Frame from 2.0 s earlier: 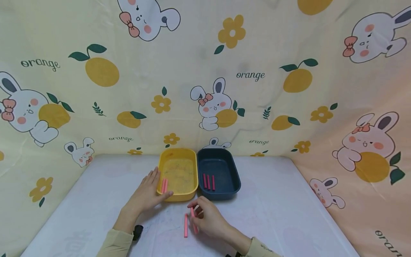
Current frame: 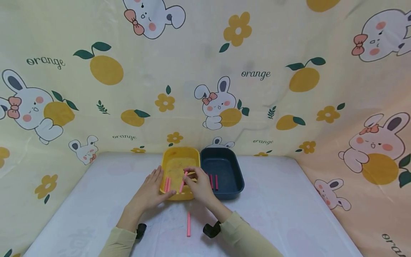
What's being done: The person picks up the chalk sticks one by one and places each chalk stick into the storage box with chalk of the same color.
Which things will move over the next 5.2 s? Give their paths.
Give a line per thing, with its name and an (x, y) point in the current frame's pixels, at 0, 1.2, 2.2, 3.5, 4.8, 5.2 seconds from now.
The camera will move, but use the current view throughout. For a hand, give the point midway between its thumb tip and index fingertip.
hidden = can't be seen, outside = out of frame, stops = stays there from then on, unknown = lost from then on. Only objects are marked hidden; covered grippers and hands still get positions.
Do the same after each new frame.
pink chalk stick: (183, 182) (175, 183) (173, 185) stops
right hand: (187, 173) (178, 175) (176, 178) (177, 175) (184, 179) (187, 188)

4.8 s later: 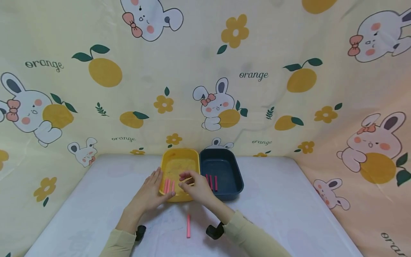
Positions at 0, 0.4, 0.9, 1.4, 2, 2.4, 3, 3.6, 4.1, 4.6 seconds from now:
pink chalk stick: (188, 226) (188, 226) (188, 226) (188, 226) (188, 226) (188, 226) (188, 226) (187, 226) (186, 223) (185, 216)
right hand: (183, 180) (186, 190) (190, 205) (189, 219) (188, 223) (187, 223) (186, 222) (186, 221) (185, 217) (186, 208)

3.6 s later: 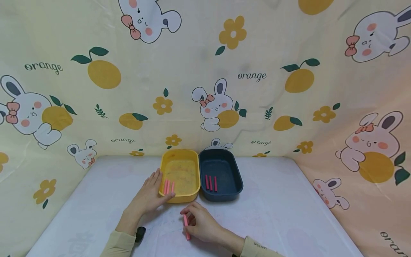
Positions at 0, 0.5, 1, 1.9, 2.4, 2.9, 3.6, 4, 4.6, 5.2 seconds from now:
pink chalk stick: (186, 227) (185, 224) (185, 217) (183, 198) (182, 189) (182, 183) (178, 186) stops
right hand: (185, 222) (185, 218) (185, 209) (185, 188) (186, 180) (186, 174) (180, 179) stops

